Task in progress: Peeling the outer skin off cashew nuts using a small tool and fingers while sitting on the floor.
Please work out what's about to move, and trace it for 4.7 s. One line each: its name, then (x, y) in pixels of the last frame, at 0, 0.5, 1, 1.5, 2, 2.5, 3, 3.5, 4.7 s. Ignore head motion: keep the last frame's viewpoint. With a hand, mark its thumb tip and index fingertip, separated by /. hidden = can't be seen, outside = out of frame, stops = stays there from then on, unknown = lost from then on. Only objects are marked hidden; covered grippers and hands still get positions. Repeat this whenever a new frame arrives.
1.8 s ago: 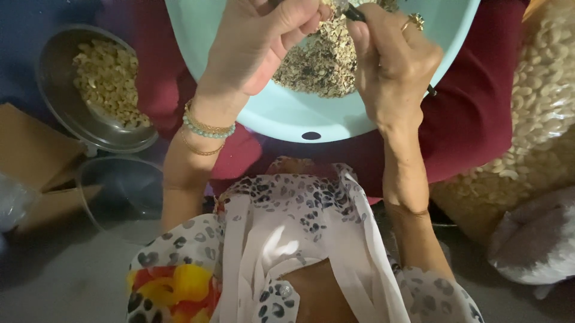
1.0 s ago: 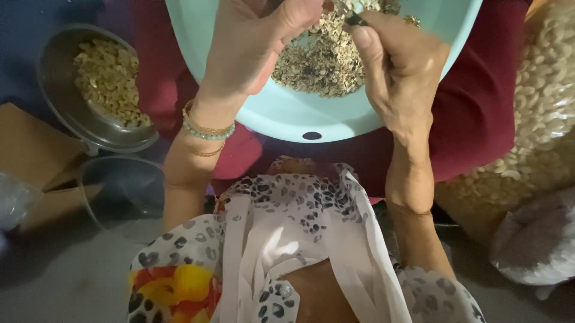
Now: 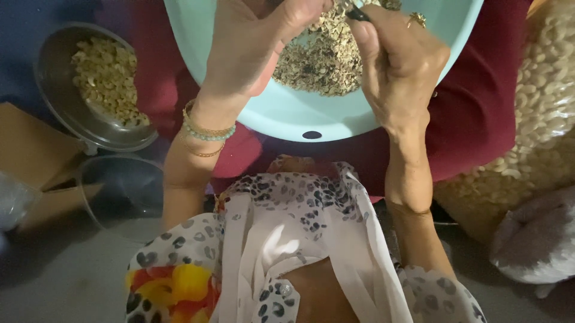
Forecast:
small black-handled peeling knife: (357, 13) (360, 7) (371, 3) (365, 14) (362, 24) (363, 24) (360, 19) (364, 9) (361, 9)
left hand: (312, 4)/outside (313, 5)/outside (312, 2)/outside (312, 7)/outside (313, 5)/(320, 13) (322, 5)/(326, 12) (315, 9)/(326, 4) (315, 5)/(322, 1) outside/(324, 2)
right hand: (355, 23)/(349, 23) (358, 13)/outside (375, 14)/(356, 11) (367, 23)/(353, 22) (363, 32)/(353, 31) (362, 32)/(352, 33) (361, 29)/(352, 28) (363, 18)/outside (359, 19)/outside

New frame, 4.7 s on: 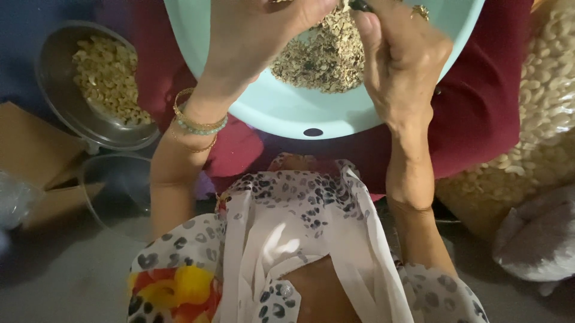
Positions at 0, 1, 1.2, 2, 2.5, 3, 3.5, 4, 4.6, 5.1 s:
small black-handled peeling knife: (360, 5) (427, 88) (432, 88) (393, 43) (364, 9) (362, 16) (370, 6) (366, 5) (369, 5) (372, 5)
cashew nut: hidden hidden hidden (350, 11) (344, 5) (344, 5) (343, 5) (343, 5) (338, 4) (345, 5)
left hand: outside outside outside (340, 20)/(344, 3) (328, 3)/outside outside/(316, 2) outside outside (320, 5)/outside (331, 11)/(327, 5)
right hand: (359, 16)/outside outside outside outside (366, 19)/outside (362, 26)/(357, 15) (375, 16)/(357, 4) (363, 8)/outside outside (371, 15)/(361, 2)

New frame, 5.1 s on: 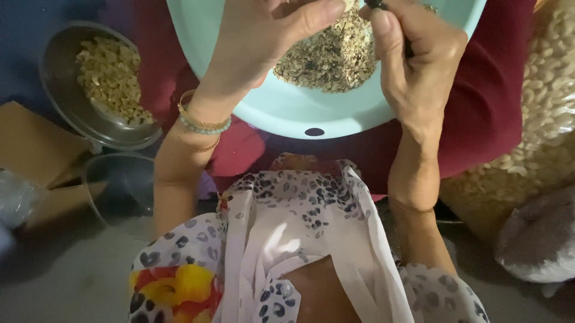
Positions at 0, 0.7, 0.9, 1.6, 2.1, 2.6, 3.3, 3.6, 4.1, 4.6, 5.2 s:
small black-handled peeling knife: (376, 4) (370, 5) (367, 8) (363, 8) (369, 12) (363, 14) (361, 17) (361, 11) (364, 5) (362, 12) (365, 5)
cashew nut: (349, 4) (345, 5) (346, 6) hidden hidden (339, 2) (335, 5) (334, 3) (335, 4) (337, 6) hidden
left hand: (334, 10)/(330, 4) (327, 1)/outside (321, 4)/outside unknown
right hand: (374, 15)/(364, 1) (369, 18)/(358, 7) (367, 20)/(358, 12) (361, 15)/outside (371, 20)/(355, 16) (365, 26)/(352, 22) (362, 25)/(354, 20) (361, 21)/(355, 3) (364, 10)/outside (368, 23)/(350, 23) (363, 3)/outside

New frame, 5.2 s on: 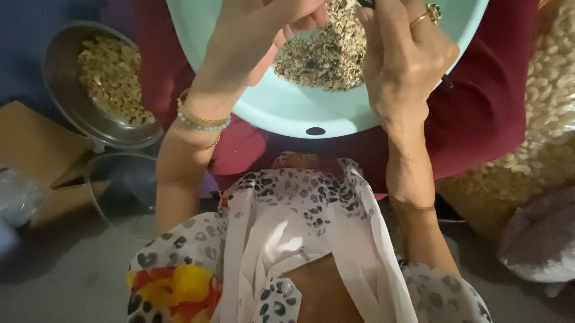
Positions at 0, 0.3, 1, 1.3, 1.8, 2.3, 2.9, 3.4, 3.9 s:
small black-handled peeling knife: (367, 3) (373, 3) (368, 6) (364, 9) (366, 7) (444, 84) (374, 4) (368, 4) (437, 86)
left hand: outside outside/(311, 17) outside/(325, 6) outside/(320, 9) outside/(315, 11) outside outside/(324, 5) outside/(317, 20) outside/(315, 15)
right hand: (364, 1)/outside (385, 16)/(365, 0) (375, 12)/(357, 4) (374, 15)/(351, 25) (365, 16)/outside (367, 0)/outside (376, 9)/(362, 7) (364, 11)/(357, 2) outside

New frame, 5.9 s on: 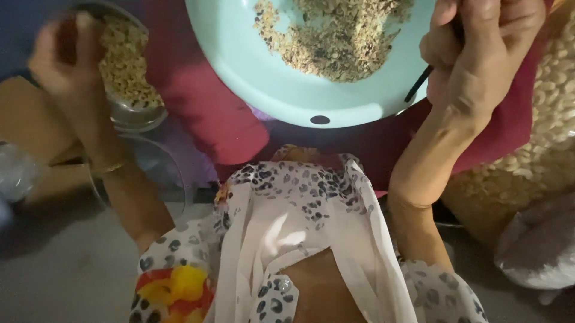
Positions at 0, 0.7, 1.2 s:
small black-handled peeling knife: (440, 56) (438, 61) (442, 68)
left hand: (90, 20)/(94, 24) (171, 112)/(173, 97) unknown
right hand: outside/(458, 5) outside outside

